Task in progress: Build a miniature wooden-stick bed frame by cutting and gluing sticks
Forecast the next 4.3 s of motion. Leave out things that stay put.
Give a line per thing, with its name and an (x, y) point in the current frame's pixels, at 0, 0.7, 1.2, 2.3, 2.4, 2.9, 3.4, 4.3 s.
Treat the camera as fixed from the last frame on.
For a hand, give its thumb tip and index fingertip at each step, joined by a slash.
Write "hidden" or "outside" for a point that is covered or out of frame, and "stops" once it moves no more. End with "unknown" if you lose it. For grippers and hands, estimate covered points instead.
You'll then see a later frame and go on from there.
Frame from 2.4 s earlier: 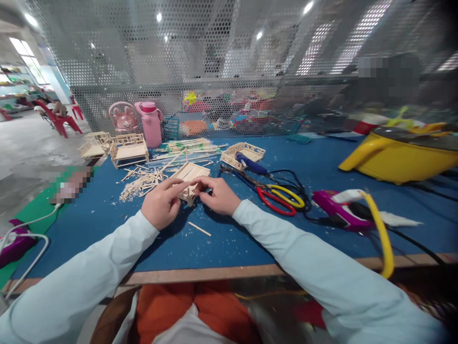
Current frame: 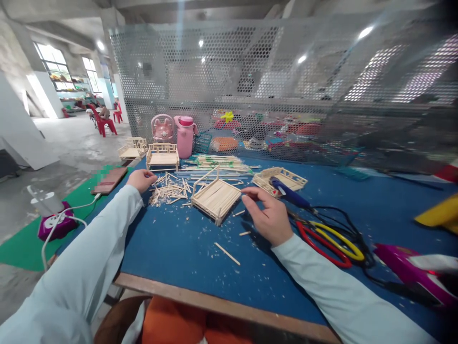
clear plastic chopstick wrapper: hidden hidden hidden hidden hidden (215, 178) (206, 176) (161, 228)
left hand: (156, 177)/(154, 180) (178, 194)/(177, 190) (168, 180)/(167, 177) (192, 211)/(192, 211) (195, 213)/(192, 212) (194, 214)/(193, 214) (184, 198)/(191, 200) (182, 228)/(217, 230)
right hand: (244, 196)/(241, 193) (242, 199)/(239, 196) (250, 195)/(247, 191) (234, 184)/(229, 184) (232, 187)/(229, 185) (234, 176)/(232, 180) (227, 177)/(226, 178) (209, 280)/(225, 301)

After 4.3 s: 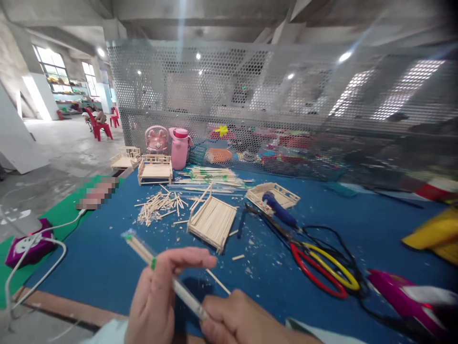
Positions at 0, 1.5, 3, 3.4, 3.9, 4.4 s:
wooden chopstick: (172, 283) (273, 234) (235, 255) (222, 256) (225, 250) (223, 235)
wooden chopstick: (170, 286) (273, 238) (235, 259) (222, 261) (215, 264) (210, 261)
clear plastic chopstick wrapper: (147, 254) (155, 182) (141, 205) stops
left hand: (169, 258)/(206, 258) (156, 187)/(152, 190) (190, 253)/(192, 260) (195, 242)/(196, 238) (179, 238)/(178, 238) (185, 213)/(187, 209)
right hand: (196, 320)/outside (302, 201)/(289, 223) (256, 252)/(249, 257) (250, 272)/(244, 280) (261, 269)/(252, 271) (254, 256)/(250, 259)

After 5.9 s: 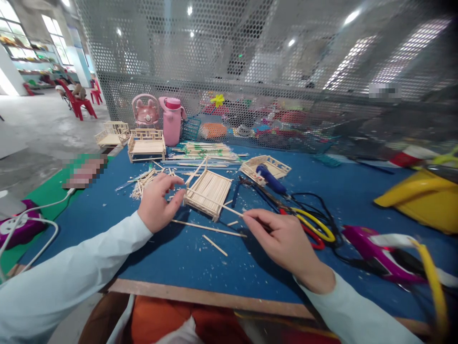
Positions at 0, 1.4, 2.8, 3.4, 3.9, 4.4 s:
wooden chopstick: (213, 202) (260, 282) (321, 287) (237, 210) (247, 215) (255, 230)
blue-handled cutting pliers: (241, 184) (244, 186) (269, 211) (331, 228) (266, 253) (263, 259)
left hand: (184, 192)/(186, 185) (222, 284)/(227, 299) (270, 278)/(270, 297) (235, 230)/(232, 240) (241, 233)/(237, 246) (245, 247)/(243, 269)
right hand: (246, 216)/(241, 222) (263, 199)/(265, 200) (284, 271)/(246, 222) (319, 265)/(289, 220) (292, 283)/(258, 238) (286, 284)/(251, 245)

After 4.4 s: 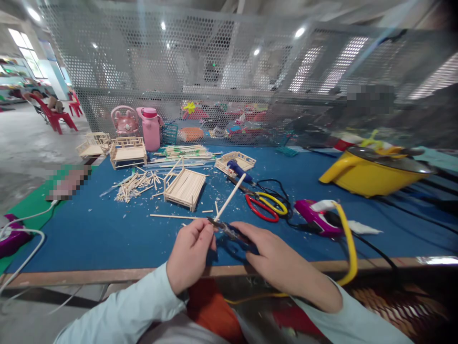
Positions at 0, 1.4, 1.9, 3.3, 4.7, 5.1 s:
wooden chopstick: (222, 210) (192, 249) (197, 211) (183, 191) stops
blue-handled cutting pliers: (233, 235) (236, 198) hidden hidden hidden hidden
left hand: (214, 225)/(215, 243) (188, 251)/(196, 250) (187, 211)/(192, 209) (175, 187)/(173, 188) stops
right hand: (250, 250)/(224, 226) (238, 206)/(243, 197) (207, 209)/(208, 213) (194, 197)/(196, 199) stops

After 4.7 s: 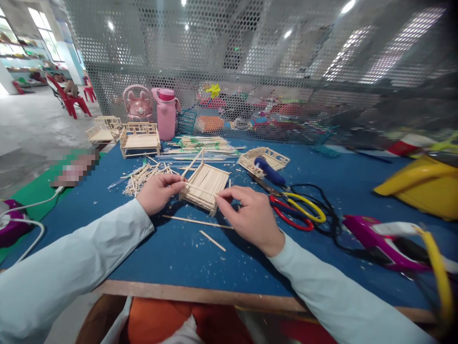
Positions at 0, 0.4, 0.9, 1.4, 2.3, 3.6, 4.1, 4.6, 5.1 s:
wooden chopstick: (200, 190) (200, 190) (200, 190) (200, 190) (225, 250) (261, 293) (227, 242) (227, 245) (223, 238)
blue-handled cutting pliers: hidden hidden hidden hidden (259, 209) (321, 273) (270, 263) (274, 269) (273, 234)
left hand: (188, 185)/(188, 186) (189, 185)/(188, 186) (189, 186)/(188, 186) (190, 186)/(188, 185) (229, 252)/(234, 262) (266, 288)/(258, 315) (233, 245)/(237, 254) (235, 248)/(237, 263) (226, 243)/(231, 239)
right hand: (218, 197)/(218, 203) (218, 200)/(216, 201) (222, 200)/(217, 199) (219, 199)/(215, 200) (267, 212)/(264, 204) (294, 307)/(262, 239) (279, 282)/(240, 231) (274, 274)/(241, 236) (259, 231)/(265, 216)

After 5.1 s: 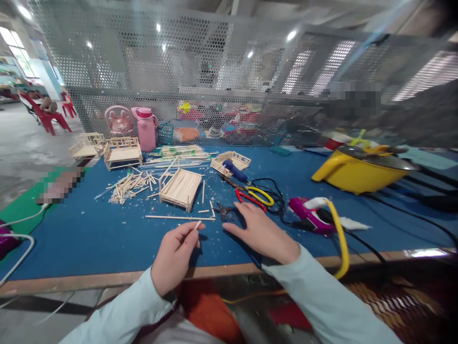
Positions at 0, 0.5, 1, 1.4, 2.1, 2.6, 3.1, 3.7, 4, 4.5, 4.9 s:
wooden chopstick: (197, 226) (198, 228) (201, 222) (202, 223) (200, 235) (207, 237) (204, 232) (198, 231) (200, 219) (203, 167) (193, 173)
red and yellow scissors: (248, 195) (247, 194) (256, 227) (243, 248) (239, 251) (240, 255) (262, 215) (253, 200) stops
left hand: (199, 229)/(205, 227) (200, 230)/(206, 229) (205, 224)/(209, 222) (205, 224)/(211, 235) (206, 234)/(215, 242) (206, 237)/(212, 252) (201, 233)/(209, 234) (194, 237)/(205, 231) (186, 222)/(197, 218) (156, 183)/(154, 167) (168, 201)/(166, 196)
right hand: (227, 219)/(233, 207) (255, 201)/(246, 190) (242, 231)/(231, 209) (222, 258)/(217, 224) (226, 289)/(215, 223) (233, 247)/(215, 241) (248, 214)/(245, 201) (237, 233)/(248, 244) (213, 213)/(210, 208) (206, 179)/(208, 186) (198, 181)/(199, 187)

